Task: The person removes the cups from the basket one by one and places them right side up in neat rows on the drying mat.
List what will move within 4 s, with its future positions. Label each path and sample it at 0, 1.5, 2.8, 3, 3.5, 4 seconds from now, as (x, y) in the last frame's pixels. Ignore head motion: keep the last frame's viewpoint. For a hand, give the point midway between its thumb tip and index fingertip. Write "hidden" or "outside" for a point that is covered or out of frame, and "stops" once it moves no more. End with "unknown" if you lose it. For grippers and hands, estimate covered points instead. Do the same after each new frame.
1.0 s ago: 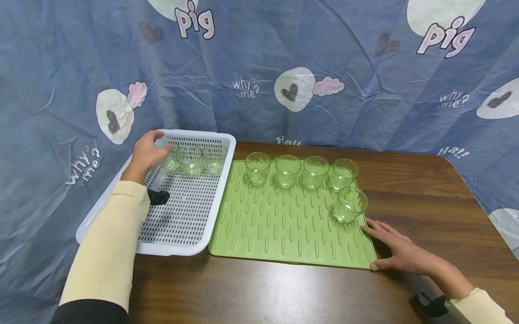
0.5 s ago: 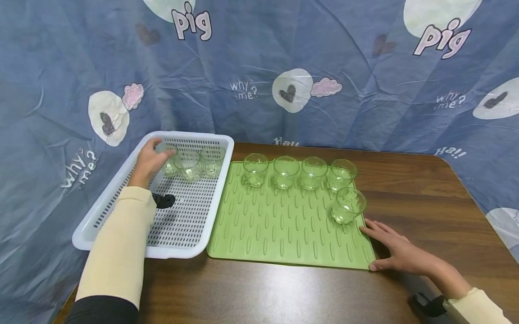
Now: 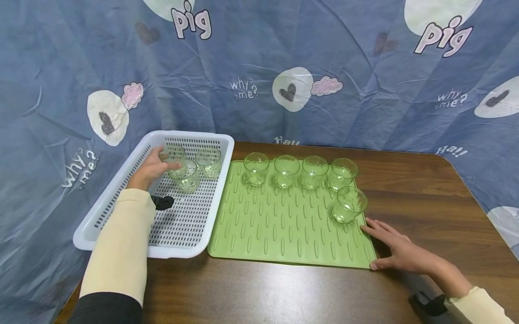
clear green-tinted glass cup: (174, 159) (183, 157) (188, 121) (223, 125) (293, 160) (312, 186)
left hand: (165, 154) (179, 154) (184, 110) (219, 119) (290, 155) (307, 184)

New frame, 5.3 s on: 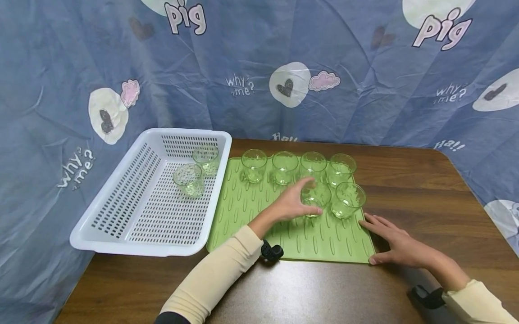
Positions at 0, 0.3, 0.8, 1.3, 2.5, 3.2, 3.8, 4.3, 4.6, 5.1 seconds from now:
clear green-tinted glass cup: (189, 180) (189, 180) (189, 180) (189, 180) (189, 180) (188, 180) (188, 179) (190, 178) (189, 177) (175, 166)
left hand: (309, 193) (309, 193) (302, 186) (251, 154) (179, 165) (184, 176) (186, 173) (187, 173) (188, 174) (175, 161)

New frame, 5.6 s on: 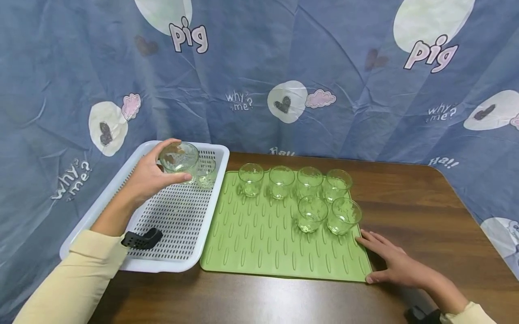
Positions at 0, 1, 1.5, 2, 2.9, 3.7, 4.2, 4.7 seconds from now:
clear green-tinted glass cup: (180, 162) (224, 171) (258, 178) (273, 189) (279, 209) stops
left hand: (179, 158) (223, 167) (254, 173) (268, 183) (274, 203) (274, 204) (272, 205) (244, 186)

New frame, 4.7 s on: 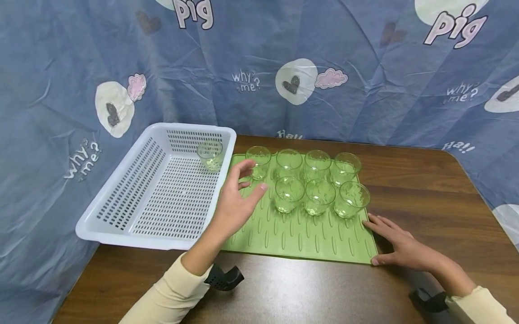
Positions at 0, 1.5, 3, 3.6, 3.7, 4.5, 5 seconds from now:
clear green-tinted glass cup: (211, 156) (211, 156) (210, 156) (204, 149) (201, 145) (210, 137) (234, 160)
left hand: (251, 171) (195, 147) (204, 152) (198, 143) (196, 139) (203, 128) (229, 152)

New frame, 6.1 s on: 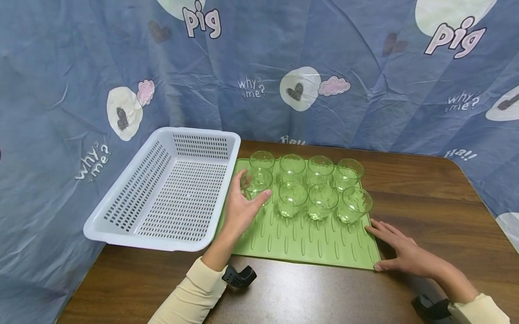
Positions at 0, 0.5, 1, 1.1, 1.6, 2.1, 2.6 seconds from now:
left hand: (250, 178) (250, 184) (248, 187) (248, 188) (249, 189) (246, 191) (273, 195)

